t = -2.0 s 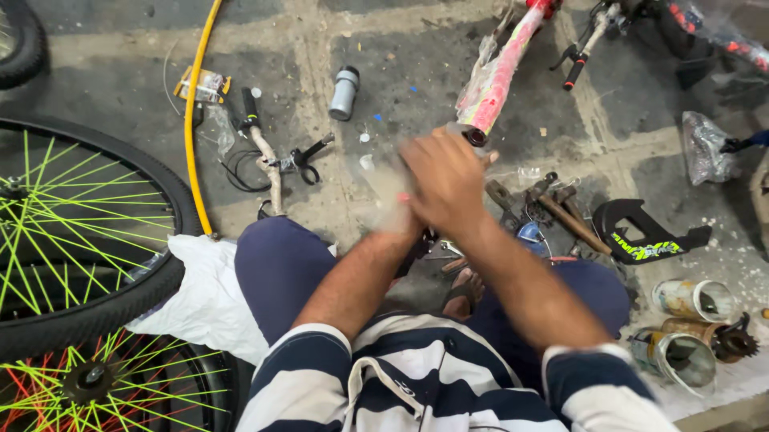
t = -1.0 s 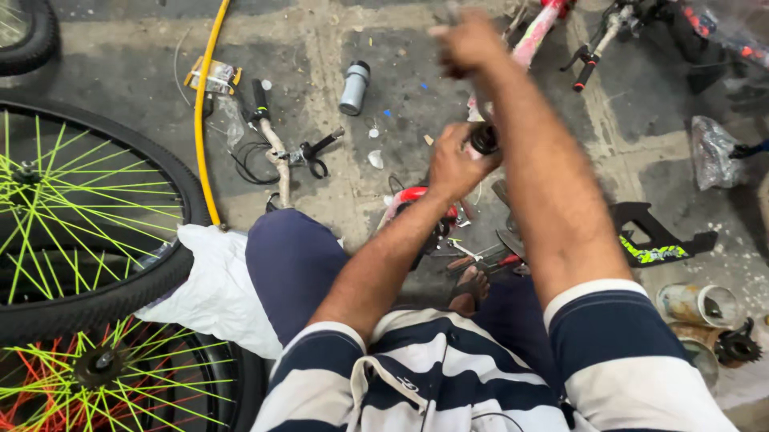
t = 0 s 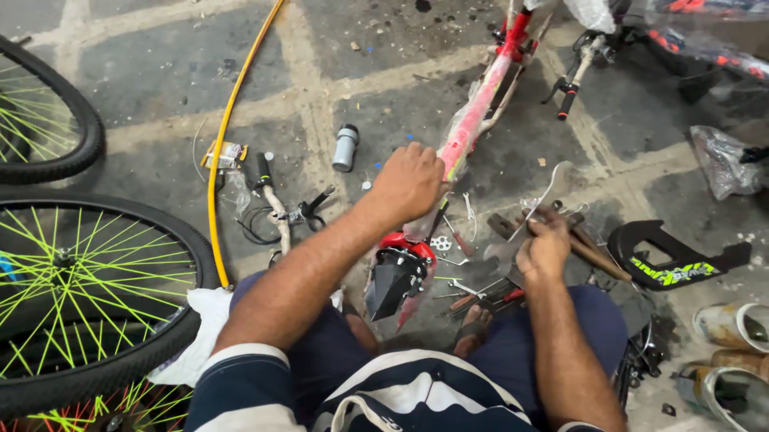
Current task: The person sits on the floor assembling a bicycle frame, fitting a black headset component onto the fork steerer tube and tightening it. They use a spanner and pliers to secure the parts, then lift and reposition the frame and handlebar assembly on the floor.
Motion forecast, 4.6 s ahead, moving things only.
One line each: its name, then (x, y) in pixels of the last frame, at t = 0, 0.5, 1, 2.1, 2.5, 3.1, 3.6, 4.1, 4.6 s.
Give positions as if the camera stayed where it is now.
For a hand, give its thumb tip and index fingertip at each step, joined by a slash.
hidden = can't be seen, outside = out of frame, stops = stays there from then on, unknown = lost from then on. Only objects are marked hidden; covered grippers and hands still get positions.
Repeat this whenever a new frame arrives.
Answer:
large silver spanner: (537, 206) (534, 228) (539, 233) (489, 163) (519, 182) (514, 180) (517, 208) (511, 227) (503, 255)
red plastic-wrapped bicycle frame: (483, 96) (488, 103) (481, 109) (466, 115) (462, 126) (460, 128) (460, 136) stops
left hand: (455, 187)/(435, 170) (456, 191)/(434, 174) (450, 188)/(426, 176) (456, 201)/(441, 178) (455, 202)/(442, 179) (455, 204)/(441, 181) (457, 207)/(444, 182) (456, 207)/(442, 182) (451, 206)/(438, 180)
right hand: (534, 221)/(540, 206) (516, 213)/(526, 209) (521, 210)/(515, 210) (467, 167)/(450, 152) (495, 183)/(482, 164) (495, 181)/(474, 163) (502, 213)/(492, 192) (494, 229)/(495, 207) (489, 232)/(496, 215)

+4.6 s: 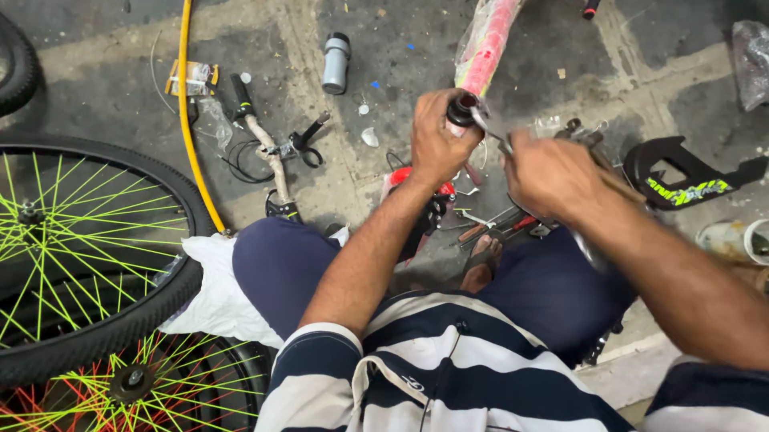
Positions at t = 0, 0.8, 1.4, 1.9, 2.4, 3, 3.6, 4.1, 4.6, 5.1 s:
large silver spanner: (531, 180) (557, 121) (555, 121) (547, 159) (536, 141) (535, 125) (537, 119) (544, 108) (561, 173) (510, 158)
red plastic-wrapped bicycle frame: (491, 40) (494, 32) (504, 9) (497, 37) (491, 40) (492, 41) (492, 30) (498, 27) (496, 36) (500, 36)
left hand: (477, 125)/(463, 95) (477, 126)/(462, 95) (473, 125)/(461, 98) (476, 130)/(463, 99) (473, 129)/(460, 98) (480, 128)/(462, 97) (473, 126)/(456, 94) (476, 126)/(458, 93) (485, 113)/(460, 96) (490, 113)/(464, 93)
right hand: (517, 155)/(526, 135) (536, 122)/(528, 107) (525, 123)/(518, 100) (527, 158)/(530, 143) (513, 143)/(520, 132) (517, 130)/(518, 117) (510, 129)/(512, 115) (523, 115)/(522, 102) (547, 171)/(553, 151) (500, 163)/(502, 159)

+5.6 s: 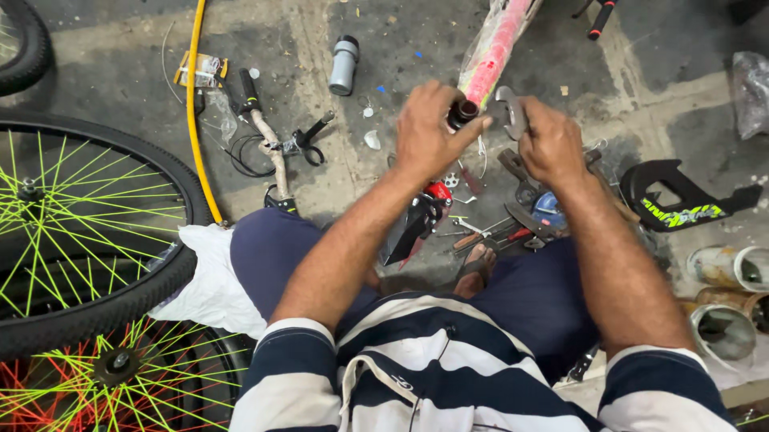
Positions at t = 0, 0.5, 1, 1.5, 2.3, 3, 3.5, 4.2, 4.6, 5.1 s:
large silver spanner: (529, 132) (523, 127) (546, 180) (551, 121) (544, 219) (531, 198) (501, 188) (503, 191) (517, 194) (510, 195)
red plastic-wrapped bicycle frame: (499, 43) (497, 46) (494, 52) (498, 50) (497, 53) (516, 6) (527, 5) (523, 10) (513, 31) (497, 50)
left hand: (486, 124)/(460, 108) (476, 144)/(454, 95) (464, 171)/(440, 129) (450, 191)/(434, 161) (450, 191)/(434, 160) (440, 183)/(432, 148) (481, 119)/(454, 99) (471, 116)/(465, 92) (468, 121)/(470, 102) (472, 118)/(466, 96)
right hand: (528, 129)/(520, 106) (513, 120)/(505, 99) (529, 179)/(535, 162) (526, 123)/(521, 111) (515, 183)/(529, 169) (500, 167)/(511, 158) (490, 160)/(483, 167) (490, 160)/(482, 166) (523, 159)/(508, 167) (496, 176)/(490, 183)

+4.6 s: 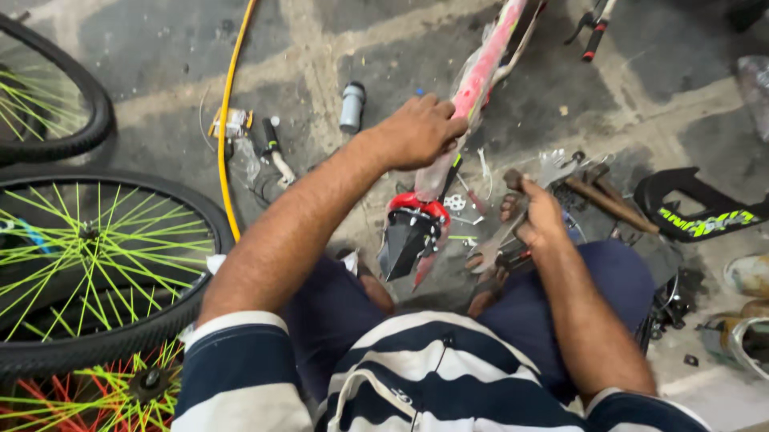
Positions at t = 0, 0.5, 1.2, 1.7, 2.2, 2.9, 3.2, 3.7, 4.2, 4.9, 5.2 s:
large silver spanner: (520, 211) (512, 212) (497, 215) (506, 179) (526, 137) (537, 161) (512, 132) (514, 162) (518, 174) (511, 109) (511, 116)
red plastic-wrapped bicycle frame: (485, 62) (474, 80) (471, 93) (467, 102) (466, 118) (454, 162) (454, 164) (481, 95) (484, 88) stops
red fork with black mudguard: (418, 212) (418, 212) (418, 212) (418, 212) (427, 221) stops
left hand: (454, 144)/(454, 127) (458, 142)/(451, 123) (467, 142)/(451, 123) (438, 179)/(419, 138) (452, 213)/(430, 192) stops
right hand: (522, 177)/(508, 186) (497, 195)/(492, 203) (481, 203)/(481, 209) (498, 180)/(497, 174) (510, 142)/(515, 135) (509, 153)/(509, 133) (509, 144)/(513, 128) (490, 167)/(497, 142) (497, 166)/(508, 157) (483, 113)/(498, 117) (499, 132)/(504, 115)

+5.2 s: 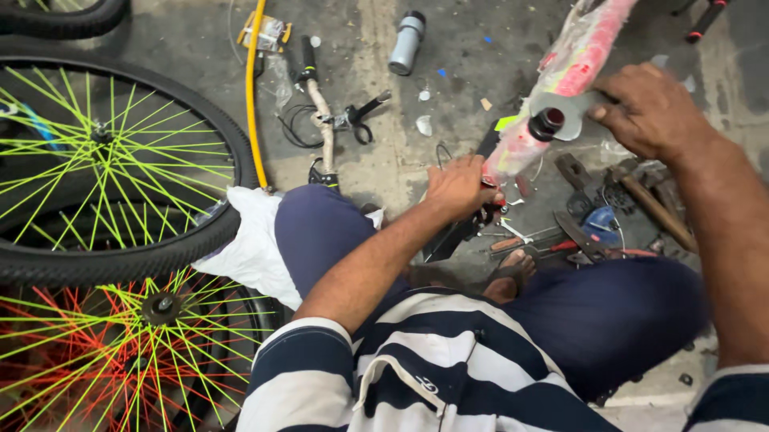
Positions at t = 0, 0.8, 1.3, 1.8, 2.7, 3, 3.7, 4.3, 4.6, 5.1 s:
large silver spanner: (615, 98) (616, 111) (563, 161) (525, 197) stops
red plastic-wrapped bicycle frame: (584, 54) (552, 103) (487, 151) (483, 148) (521, 93) (569, 91) (596, 56) (500, 127) (501, 128) (487, 133)
red fork with black mudguard: (478, 199) (472, 193) (466, 200) (458, 197) (487, 165) (517, 158) (520, 146) (465, 174) (464, 170) (461, 179)
black headset nut: (547, 122) (537, 95) stops
left hand: (503, 197)/(481, 165) (468, 193)/(467, 166) (446, 178)/(443, 168) (439, 157)/(454, 176) (459, 150)/(456, 161) (485, 144)/(477, 145) (503, 111)/(502, 129) (462, 136)/(462, 146) (465, 137)/(465, 148) (439, 127)/(441, 131)
right hand: (590, 113)/(600, 93) (628, 94)/(622, 105) (524, 192)/(515, 203) (509, 183)/(488, 190) (534, 157)/(523, 144) (554, 157)/(538, 145) (566, 179)/(551, 172) (504, 189)/(500, 174) (482, 181)/(497, 177) (468, 208)/(489, 179)

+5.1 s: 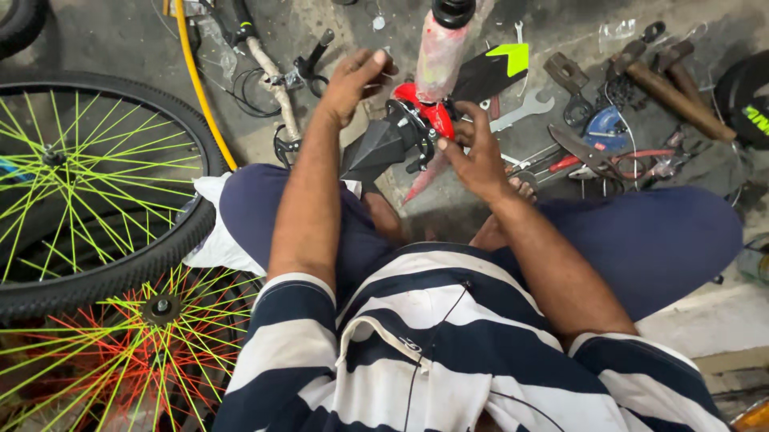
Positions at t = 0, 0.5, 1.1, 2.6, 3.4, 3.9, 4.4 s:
red plastic-wrapped bicycle frame: (442, 50) (440, 52) outside stops
wrapped handlebar with stem and cables: (276, 80) (276, 80) (276, 80) outside outside outside outside
left hand: (386, 57)/(395, 61) (432, 111)/(418, 79) (262, 71)/(249, 57) outside outside unknown
right hand: (440, 143)/(458, 105) (448, 133)/(465, 95) (526, 148)/(547, 109) (459, 25)/outside outside outside outside

